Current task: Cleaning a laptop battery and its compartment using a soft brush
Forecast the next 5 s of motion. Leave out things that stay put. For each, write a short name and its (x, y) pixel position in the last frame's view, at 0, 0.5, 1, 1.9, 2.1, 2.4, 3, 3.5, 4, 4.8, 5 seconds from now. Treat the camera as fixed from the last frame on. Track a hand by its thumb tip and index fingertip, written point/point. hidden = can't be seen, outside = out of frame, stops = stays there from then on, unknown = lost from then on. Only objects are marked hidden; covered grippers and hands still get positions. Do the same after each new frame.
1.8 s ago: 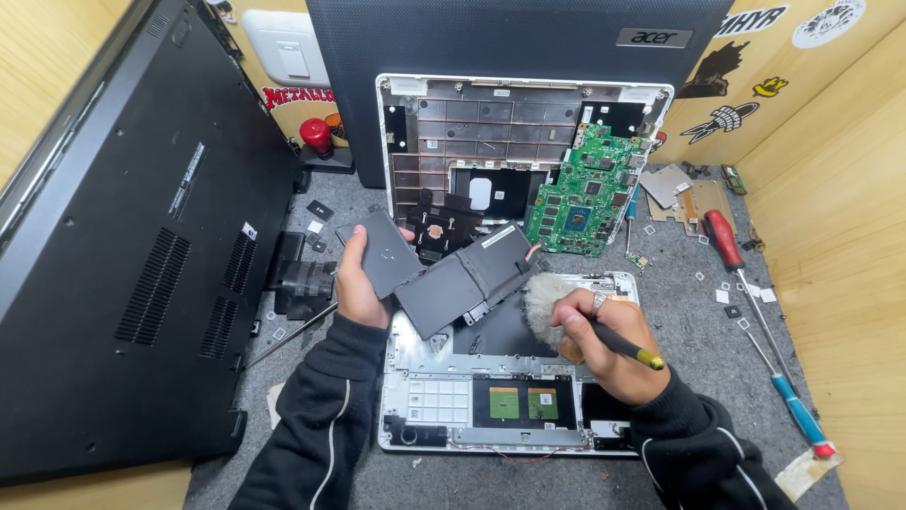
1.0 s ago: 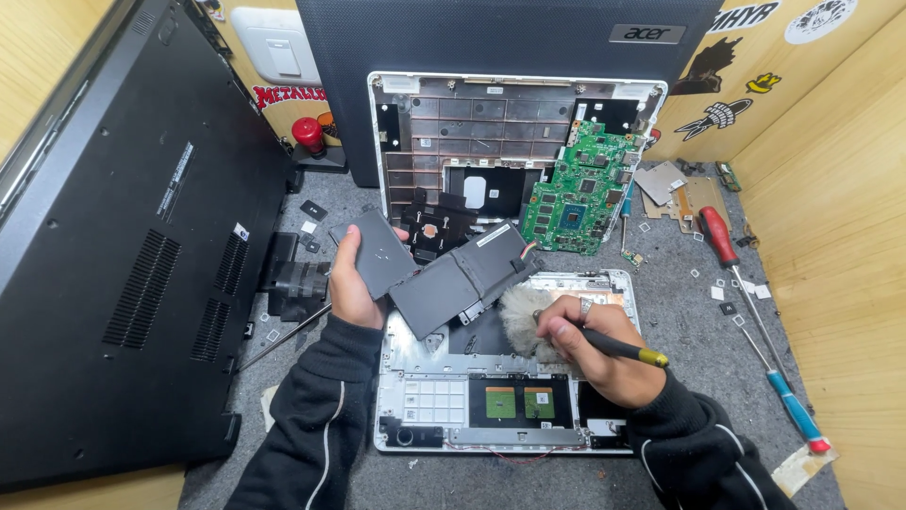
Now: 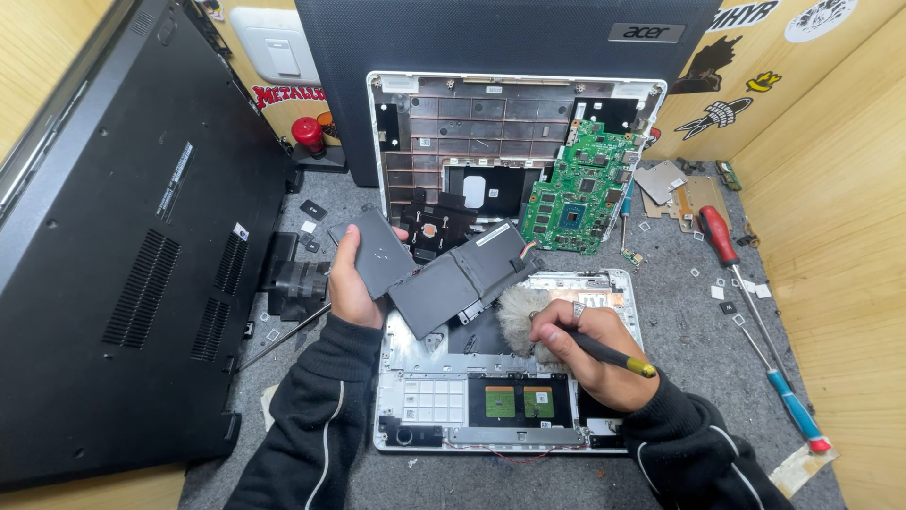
right hand: (545, 321)/(533, 341) (551, 314)/(541, 334) (547, 321)/(533, 339) (539, 327)/(528, 350) (536, 327)/(527, 351) (536, 327)/(527, 349) (534, 327)/(524, 349) (533, 326)/(524, 349) (535, 325)/(527, 350) (562, 308)/(549, 324) (548, 322)/(534, 344)

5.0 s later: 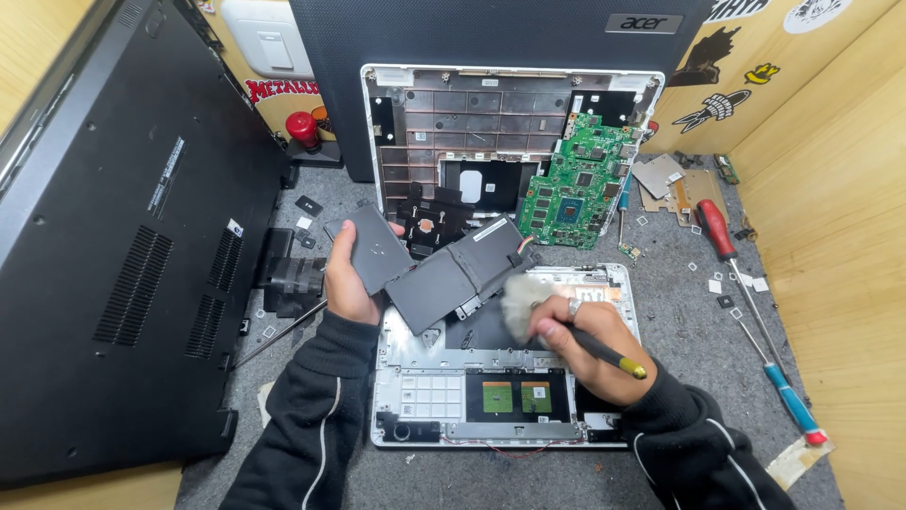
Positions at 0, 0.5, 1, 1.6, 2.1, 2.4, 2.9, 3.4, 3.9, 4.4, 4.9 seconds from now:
soft brush with black and yellow handle: (571, 331) (591, 312) (581, 324) (557, 345) (549, 357) (575, 325) (534, 394) (504, 388) (520, 349) (503, 387) (553, 344)
right hand: (544, 317)/(530, 339) (567, 289)/(555, 309) (555, 304)/(545, 330) (530, 338)/(520, 354) (517, 347)/(510, 369) (549, 306)/(537, 326) (523, 403)/(499, 407) (507, 408)/(484, 399) (519, 352)/(496, 347) (498, 401)/(483, 400) (547, 318)/(539, 346)

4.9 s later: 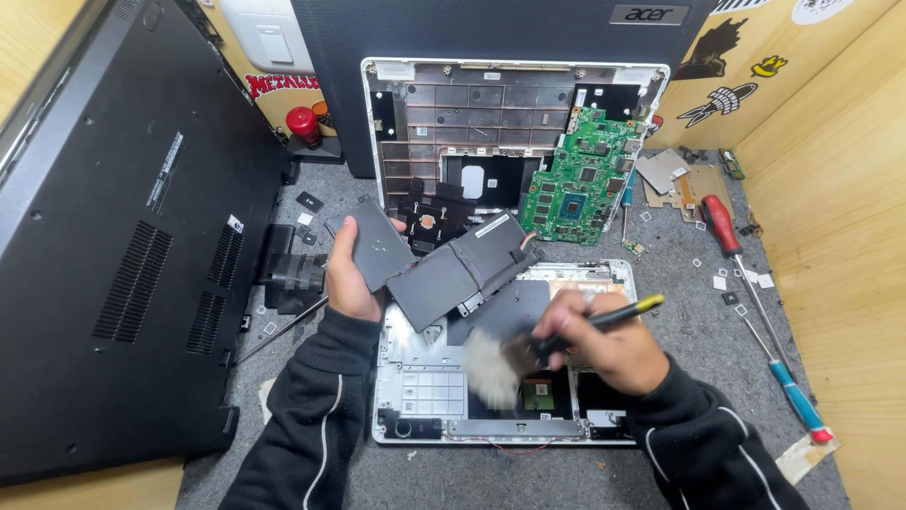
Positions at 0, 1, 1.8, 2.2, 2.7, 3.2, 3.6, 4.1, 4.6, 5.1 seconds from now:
soft brush with black and yellow handle: (556, 340) (543, 365) (557, 343) (542, 366) (554, 343) (572, 319) (558, 340) (578, 347) (566, 371) (602, 327)
right hand: (549, 314)/(542, 343) (526, 341)/(532, 370) (548, 315)/(539, 329) (521, 345)/(519, 358) (537, 322)/(532, 335) (560, 296)/(551, 311) (548, 320)/(536, 330) (558, 329)/(544, 331) (534, 355)/(526, 361) (588, 308)/(573, 306)

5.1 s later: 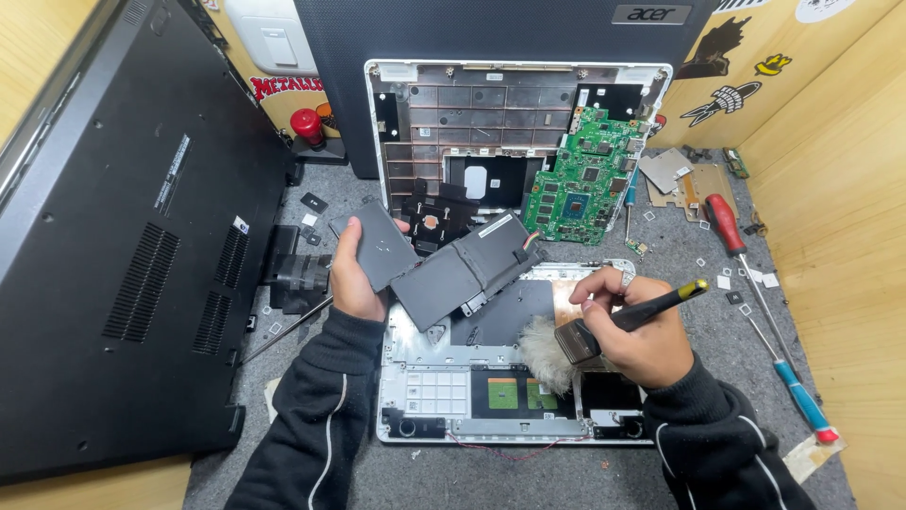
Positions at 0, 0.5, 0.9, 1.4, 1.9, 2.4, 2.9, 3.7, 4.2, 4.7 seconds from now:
soft brush with black and yellow handle: (606, 326) (577, 363) (597, 337) (624, 306) (588, 333) (602, 326) (614, 312) (593, 326) (616, 307) (627, 292)
right hand: (592, 306)/(576, 305) (547, 348)/(530, 356) (568, 324)/(548, 331) (606, 279)/(584, 283) (566, 309)/(545, 319) (577, 302)/(553, 311) (593, 306)/(578, 307) (567, 312)/(549, 317) (598, 297)/(578, 296) (615, 273)/(600, 273)

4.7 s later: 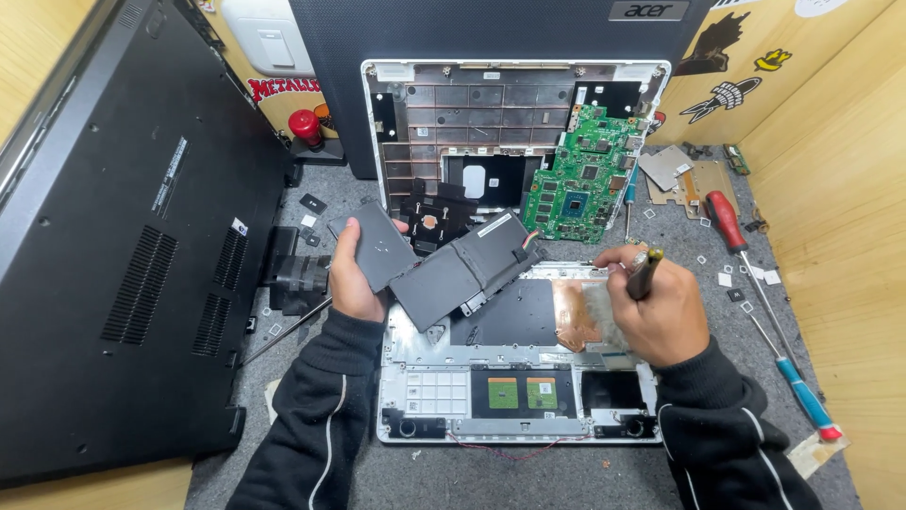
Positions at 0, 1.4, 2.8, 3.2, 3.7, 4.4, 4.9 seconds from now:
soft brush with black and yellow handle: (628, 290) (601, 308) (583, 324) (572, 356) (591, 312) (579, 323) (577, 342)
right hand: (617, 271)/(601, 272) (576, 281)/(562, 283) (551, 304)/(542, 304) (529, 349)/(513, 354) (562, 290)/(556, 295) (540, 309)/(531, 306) (538, 327)/(526, 338)

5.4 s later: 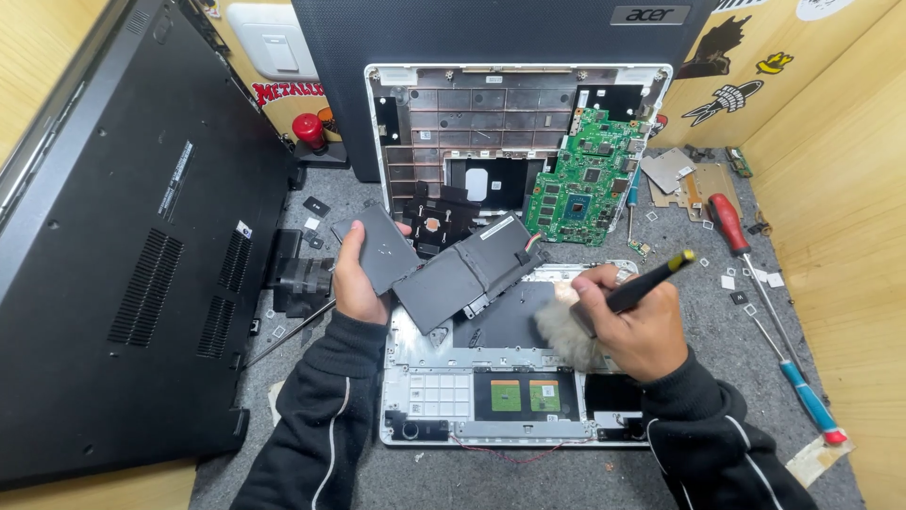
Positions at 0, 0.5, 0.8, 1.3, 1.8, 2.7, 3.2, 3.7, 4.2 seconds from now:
soft brush with black and yellow handle: (610, 305) (573, 347) (610, 303) (569, 337) (584, 344) (596, 309) (577, 341) (561, 355) (586, 317)
right hand: (577, 279)/(573, 292) (529, 329)/(519, 341) (581, 274)/(575, 291) (527, 346)/(527, 338) (550, 338)/(533, 322) (569, 293)/(562, 284) (539, 334)/(525, 325) (524, 351)/(505, 341) (553, 302)/(541, 284)

